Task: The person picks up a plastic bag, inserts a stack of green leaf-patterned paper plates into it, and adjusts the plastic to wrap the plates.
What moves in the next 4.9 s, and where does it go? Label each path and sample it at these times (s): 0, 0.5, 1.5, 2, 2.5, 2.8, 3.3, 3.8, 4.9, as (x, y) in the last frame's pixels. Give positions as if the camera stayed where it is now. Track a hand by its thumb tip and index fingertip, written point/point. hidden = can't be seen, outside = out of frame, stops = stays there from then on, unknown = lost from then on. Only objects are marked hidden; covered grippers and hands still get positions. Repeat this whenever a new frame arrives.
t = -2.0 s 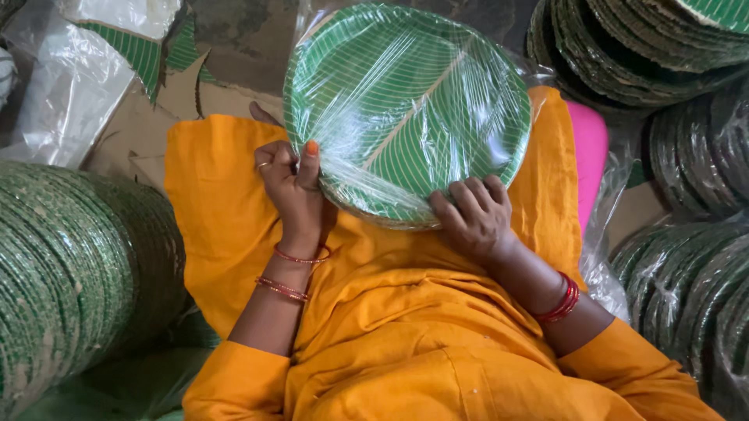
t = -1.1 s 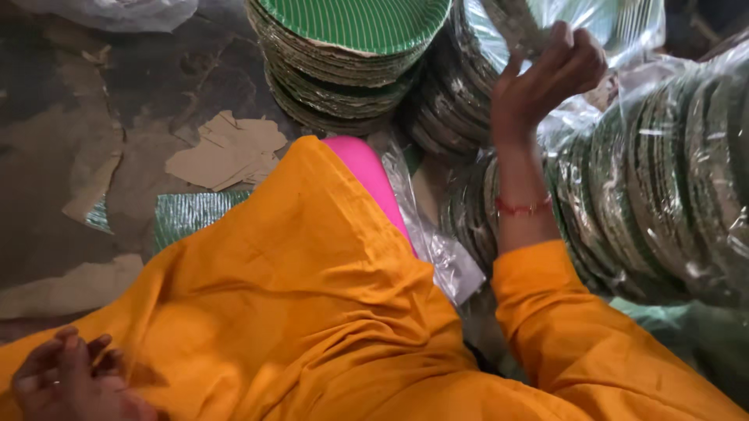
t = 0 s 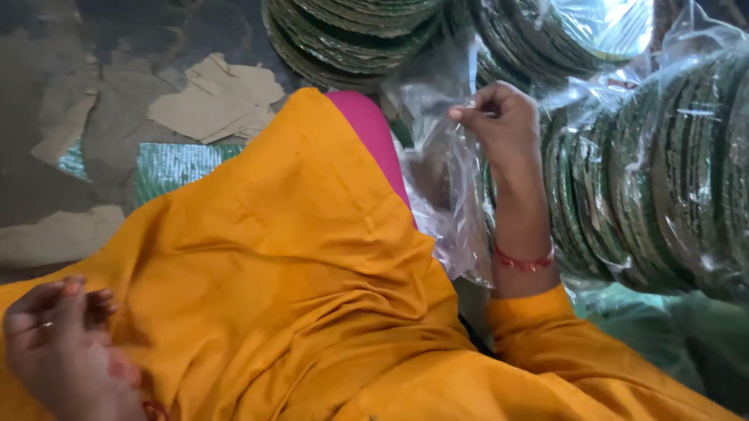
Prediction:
clear plastic bag: (442, 164) (144, 181) (148, 170) (206, 152) (207, 245) (185, 143) (35, 142) (5, 157) (128, 185)
left hand: (77, 282)/(64, 289) (22, 177)/(65, 157) (109, 236)/(110, 212) (95, 206)/(94, 191) outside/(25, 188) (90, 193)/(167, 190) outside outside (77, 204)/(127, 207)
right hand: (448, 114)/(463, 111) (164, 248)/(141, 219) (161, 305)/(123, 293) (227, 250)/(190, 221) (252, 238)/(257, 247) (282, 1)/(256, 34) (224, 19)/(213, 26) (257, 16)/(264, 32) (165, 178)/(161, 186)

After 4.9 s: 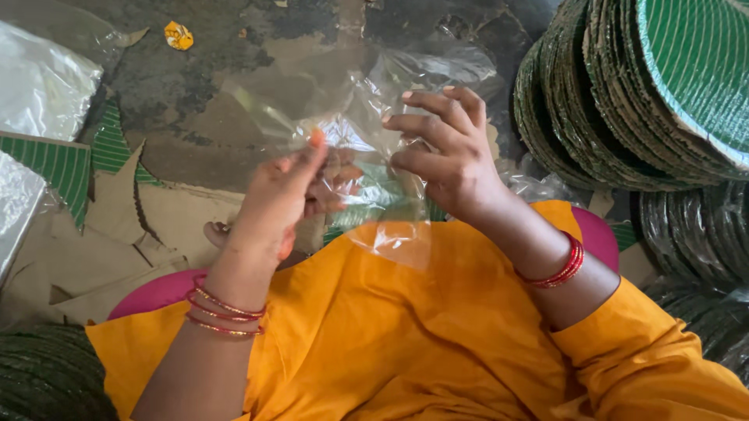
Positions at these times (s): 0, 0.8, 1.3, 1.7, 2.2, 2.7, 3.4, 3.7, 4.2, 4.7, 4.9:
clear plastic bag: (369, 146) (371, 140) (236, 121) (303, 127) (365, 119) (325, 78) (433, 134) (424, 137) (399, 180) (419, 155) (417, 154)
stack of green leaf-patterned plates: (691, 80) (691, 80) (691, 80) (691, 80) (691, 80) (691, 80) (691, 80) (691, 80) (691, 80) (691, 80) outside
left hand: (322, 145)/(345, 159) (313, 141)/(323, 144) (163, 132)/(147, 114) (392, 209)/(387, 199) (283, 124)/(270, 139) (95, 99)/(140, 125) (366, 162)/(358, 164) (338, 143)/(332, 151) (292, 110)/(292, 125) (315, 64)/(313, 80) (318, 61)/(314, 76)
right hand: (404, 154)/(400, 162) (415, 159)/(404, 162) (405, 150)/(397, 125) (372, 217)/(386, 193) (454, 87)/(468, 74) (504, 59)/(512, 43) (405, 168)/(394, 155) (398, 196)/(384, 178) (471, 181)/(472, 172) outside outside

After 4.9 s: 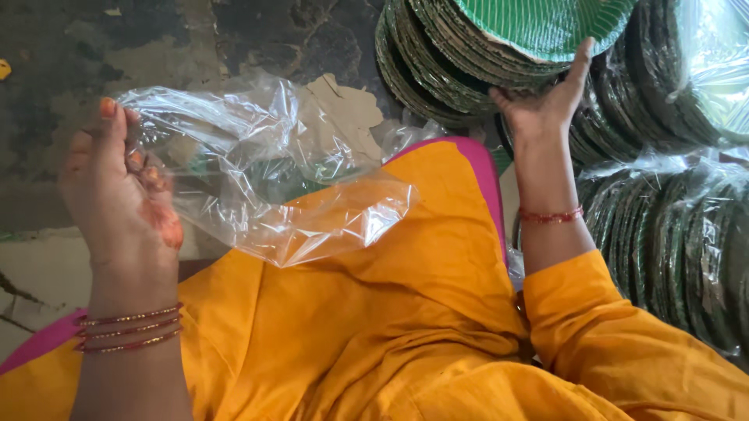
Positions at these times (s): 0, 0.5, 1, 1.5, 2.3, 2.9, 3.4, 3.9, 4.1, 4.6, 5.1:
clear plastic bag: (267, 170) (268, 173) (271, 165) (250, 148) (13, 174) (74, 155) (185, 141) (191, 148) (200, 129) (243, 129) (359, 142)
stack of green leaf-patterned plates: (532, 23) (496, 28) (405, 380) (353, 299) (338, 300) (334, 308) (351, 306) (356, 320) (358, 302) (352, 304) (387, 267)
left hand: (113, 108)/(117, 124) (119, 114)/(123, 133) (178, 138)/(180, 135) (252, 166)/(259, 175) outside (181, 150)/(174, 147) (121, 129)/(116, 140) (70, 111)/(96, 111) (135, 111)/(159, 119) (281, 203)/(279, 187) (321, 258)/(325, 236)
right hand: (597, 48)/(561, 65) (550, 69)/(553, 50) (530, 118)/(517, 108) (348, 142)/(265, 121) (262, 203)/(226, 200) (235, 254)/(174, 197) (304, 187)/(269, 105) (348, 168)/(321, 97) (287, 196)/(229, 59) (348, 152)/(324, 93) (459, 116)/(458, 108)

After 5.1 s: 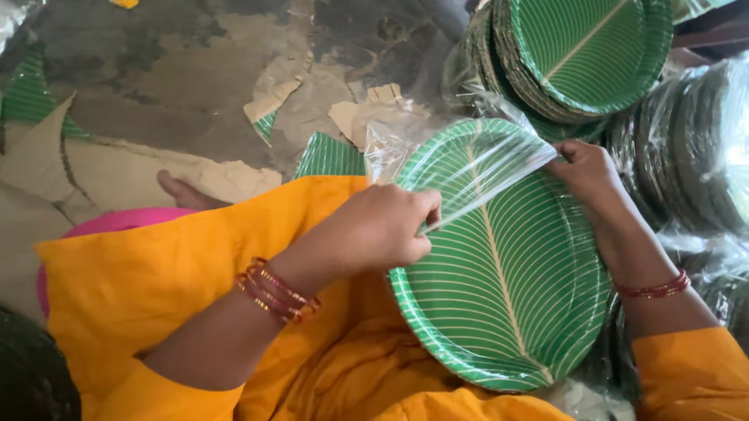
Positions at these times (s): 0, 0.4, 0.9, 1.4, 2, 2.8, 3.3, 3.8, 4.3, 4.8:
clear plastic bag: (456, 158) (473, 170) (488, 166) (472, 180) (470, 176) (422, 214) (467, 184) (462, 188) (434, 185) (441, 187)
stack of green leaf-patterned plates: (497, 255) (488, 283) (488, 280) (482, 287) (480, 257) (434, 260) (460, 223) (462, 219) (437, 208) (437, 199)
left hand: (423, 239)/(429, 222) (433, 305)/(433, 286) (395, 241)/(392, 218) (399, 301)/(389, 313) (375, 293)/(354, 299) (384, 400)/(346, 415) (341, 292)/(334, 304) (305, 248)/(292, 263) (327, 262)/(316, 277) (345, 268)/(333, 279)
right hand: (539, 163)/(538, 156) (567, 216)/(565, 205) (573, 228)/(571, 219) (572, 223)/(559, 215) (572, 214)/(568, 207) (539, 216)/(553, 214) (565, 234)/(583, 226) (579, 232)/(589, 233) (545, 218)/(546, 226) (510, 242)/(523, 206)

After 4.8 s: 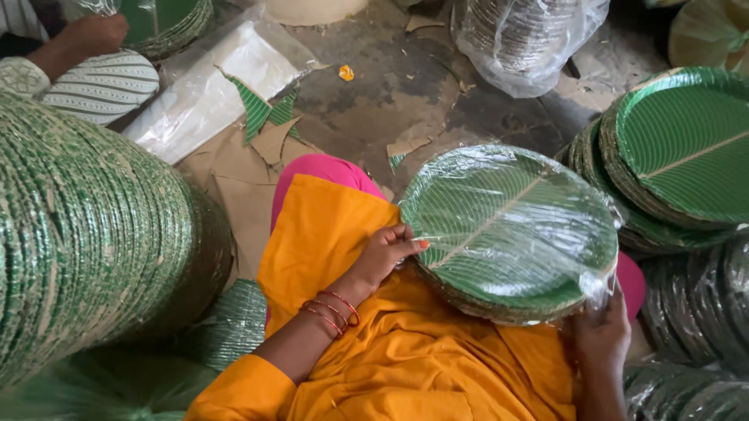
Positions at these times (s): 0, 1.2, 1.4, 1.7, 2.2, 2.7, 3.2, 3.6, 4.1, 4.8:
clear plastic bag: (515, 222) (450, 199) (456, 188) (465, 196) (462, 187) (466, 187) (472, 193) (474, 189) (519, 243) (500, 263)
stack of green leaf-patterned plates: (509, 232) (452, 196) (452, 179) (459, 184) (460, 178) (463, 175) (462, 181) (461, 180) (514, 222) (503, 231)
left hand: (422, 243)/(410, 248) (391, 228)/(385, 235) (392, 224)/(391, 228) (394, 224)/(391, 228) (411, 229)/(396, 239) (411, 232)/(402, 236) (405, 232)/(394, 231) (405, 221)/(398, 216) (388, 221)/(374, 217) (373, 282)/(368, 261)
right hand: (578, 310)/(600, 281) (417, 239)/(403, 224) (412, 232)/(405, 215) (420, 240)/(419, 224) (434, 239)/(446, 214) (445, 228)/(455, 203) (539, 198)/(565, 187) (567, 196)/(587, 185) (691, 293)/(718, 292) (655, 315)/(657, 304)

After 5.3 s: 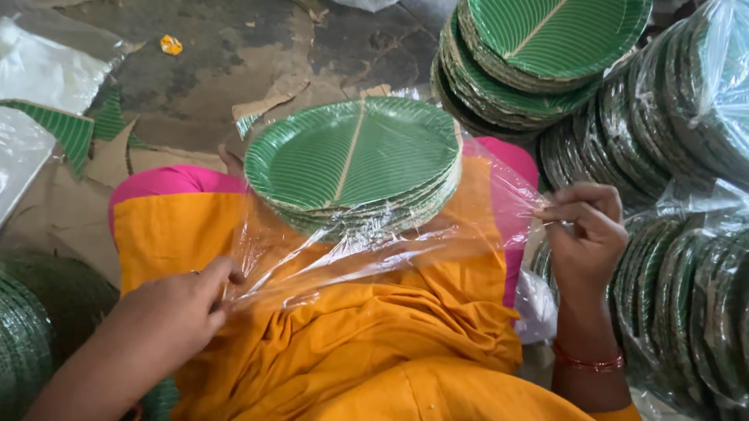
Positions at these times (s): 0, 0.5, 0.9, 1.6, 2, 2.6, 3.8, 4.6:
clear plastic bag: (365, 196) (356, 188) (362, 186) (366, 198) (370, 219) (390, 93) (374, 129) (358, 49)
stack of green leaf-patterned plates: (353, 164) (349, 154) (355, 156) (363, 174) (367, 200) (390, 76) (376, 128) (362, 65)
left hand: (228, 307)/(235, 272) (253, 337)/(250, 313) (267, 248)/(256, 234) (311, 271)/(300, 311) (312, 284)/(322, 274) (245, 87)/(252, 79) (326, 197)/(319, 181) outside
right hand: (546, 218)/(542, 213) (503, 200)/(496, 198) (485, 202)/(485, 201) (489, 199)/(485, 194) (471, 230)/(454, 240) (497, 77)/(492, 71) (468, 179)/(466, 182) outside

